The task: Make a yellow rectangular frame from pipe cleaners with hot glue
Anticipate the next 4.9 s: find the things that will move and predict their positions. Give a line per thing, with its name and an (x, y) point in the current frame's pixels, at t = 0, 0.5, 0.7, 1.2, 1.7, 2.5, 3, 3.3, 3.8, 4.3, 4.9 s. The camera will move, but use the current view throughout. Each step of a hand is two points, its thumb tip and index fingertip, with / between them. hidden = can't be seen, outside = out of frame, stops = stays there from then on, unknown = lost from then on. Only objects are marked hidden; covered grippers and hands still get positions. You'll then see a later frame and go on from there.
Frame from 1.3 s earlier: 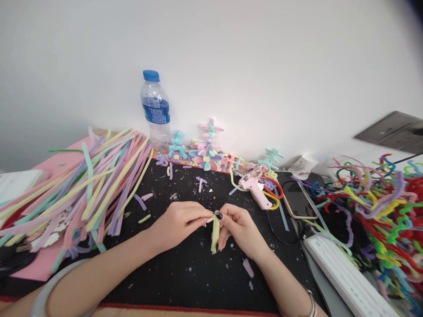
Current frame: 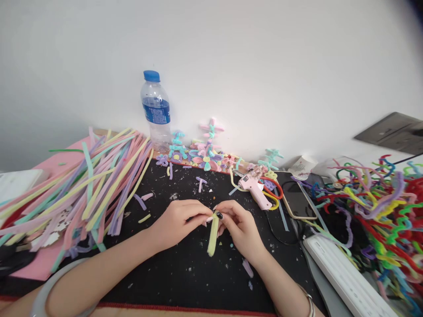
folded L-shaped yellow pipe cleaner: (213, 234) (210, 230) (206, 229) (212, 211) (215, 231) (217, 227) (217, 230) (217, 232) (216, 232) (215, 233) (212, 224)
left hand: (209, 216)/(215, 219) (210, 216)/(213, 216) (212, 210)/(211, 215) (215, 217)/(213, 214) (213, 230)/(210, 226) (216, 226)/(210, 237) (214, 227)/(211, 236) (215, 232)/(210, 240) (214, 235)/(210, 244) (214, 236)/(210, 245) (210, 226)/(208, 234)
right hand: (220, 213)/(216, 212) (220, 210)/(220, 213) (219, 213)/(220, 214) (216, 218)/(221, 216) (215, 222)/(218, 224) (216, 214)/(223, 221) (218, 216)/(225, 222) (219, 220)/(223, 226) (218, 229)/(216, 228) (230, 209)/(227, 216) (222, 213)/(226, 221)

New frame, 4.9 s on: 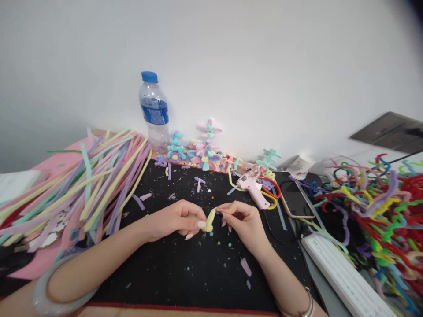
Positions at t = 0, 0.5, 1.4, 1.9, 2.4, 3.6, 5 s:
folded L-shaped yellow pipe cleaner: (210, 223) (209, 217) (209, 217) (208, 248) (209, 248) (208, 223) (202, 226)
left hand: (208, 226)/(205, 233) (207, 219)/(203, 227) (208, 220)/(204, 227) (207, 245)/(203, 253) (208, 246)/(203, 253) (213, 222)/(214, 214) (211, 213)/(207, 218)
right hand: (220, 212)/(224, 220) (235, 200)/(226, 218) (226, 208)/(234, 227) (210, 237)/(212, 246) (211, 237)/(210, 250) (222, 210)/(225, 225) (219, 211)/(221, 225)

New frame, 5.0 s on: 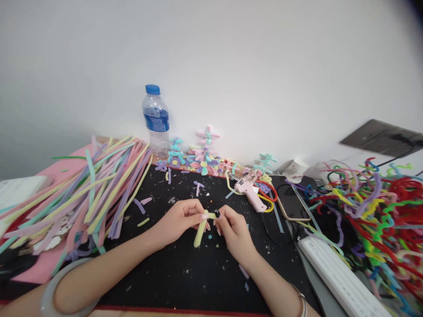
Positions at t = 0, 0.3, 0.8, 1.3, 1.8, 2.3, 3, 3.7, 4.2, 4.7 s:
folded L-shaped yellow pipe cleaner: (201, 228) (204, 228) (203, 218) (207, 221) (204, 217) (203, 216) (208, 202) (186, 207) stops
left hand: (209, 215)/(205, 220) (210, 216)/(206, 222) (204, 206)/(201, 213) (206, 209)/(203, 215) (205, 205)/(203, 213) (204, 203)/(202, 210) (196, 193)/(192, 208) (188, 201)/(173, 211) (126, 165)/(124, 167) (129, 163)/(124, 168)
right hand: (217, 213)/(219, 227) (218, 211)/(220, 226) (217, 213)/(214, 222) (207, 223)/(204, 237) (202, 226)/(197, 233) (200, 228)/(202, 231) (210, 214)/(215, 224) (225, 206)/(217, 218) (225, 207)/(223, 219) (224, 209)/(220, 221)

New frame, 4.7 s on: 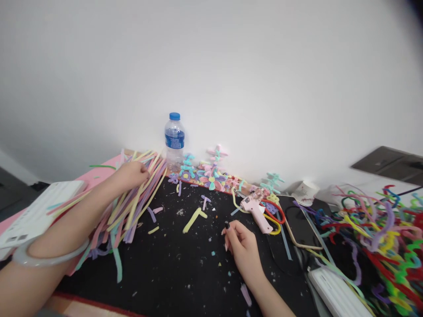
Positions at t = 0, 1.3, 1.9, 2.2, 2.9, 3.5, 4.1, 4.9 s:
folded L-shaped yellow pipe cleaner: (193, 219) (193, 219) (191, 222) (192, 220) (207, 208) (209, 208) (213, 219) (210, 235)
long yellow pipe cleaner: hidden (244, 246) (269, 241) (271, 239) (274, 247) (274, 250) (271, 228) (261, 218)
left hand: (148, 175)/(144, 179) (199, 195)/(201, 204) (199, 214)/(201, 208) (202, 209)/(197, 209) (200, 201)/(199, 200) (200, 207)/(201, 202) (208, 220)/(208, 220) (210, 221)/(210, 235)
right hand: (228, 225)/(223, 237) (225, 225)/(220, 225) (239, 217)/(241, 225) (240, 216)/(237, 215) (230, 222)/(231, 225) (229, 224)/(229, 222) (234, 219)/(234, 226) (224, 226)/(227, 233)

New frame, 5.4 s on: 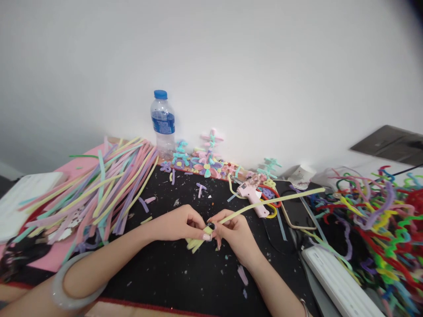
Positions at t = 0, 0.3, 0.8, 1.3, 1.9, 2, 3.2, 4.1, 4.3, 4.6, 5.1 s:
folded L-shaped yellow pipe cleaner: (196, 241) (196, 243) (193, 246) (189, 253) (191, 253) (192, 252) (198, 235) (206, 213) (205, 213) (206, 214) (210, 218)
long yellow pipe cleaner: (254, 205) (252, 204) (239, 203) (235, 211) (230, 201) (230, 199) (273, 215) (258, 232) (256, 233) (257, 232) (257, 223)
left hand: (212, 240)/(202, 245) (213, 238)/(201, 243) (210, 239)/(200, 244) (211, 246)/(207, 251) (213, 240)/(207, 250) (215, 238)/(208, 249) (218, 222)/(214, 229) (213, 198)/(215, 204) (211, 198)/(213, 204) (210, 198)/(212, 204) (211, 213)/(215, 212)
right hand: (210, 224)/(211, 223) (211, 224)/(211, 221) (214, 221)/(215, 222) (207, 237)/(211, 238) (210, 226)/(210, 226) (209, 227)/(213, 230) (227, 212)/(228, 219) (223, 211)/(224, 222) (221, 211)/(222, 220) (222, 211)/(226, 220) (224, 218)/(230, 224)

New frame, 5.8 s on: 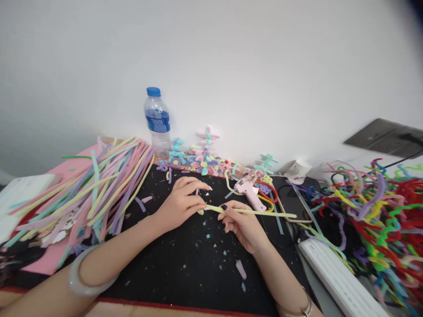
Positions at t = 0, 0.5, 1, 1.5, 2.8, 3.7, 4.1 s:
folded L-shaped yellow pipe cleaner: (201, 211) (200, 209) (190, 209) (175, 204) (175, 204) hidden hidden
long yellow pipe cleaner: (248, 211) (246, 209) (247, 210) (231, 216) (222, 215) (221, 208) (222, 207)
left hand: (206, 203)/(205, 208) (204, 198)/(202, 204) (208, 205)/(212, 184) (210, 202)/(215, 207) (214, 236)/(222, 205) (211, 214)/(216, 212) (208, 209)/(215, 209)
right hand: (225, 205)/(223, 209) (226, 204)/(227, 206) (231, 204)/(232, 205) (219, 213)/(220, 210) (221, 212)/(224, 217) (230, 202)/(226, 202) (228, 203)/(224, 202)

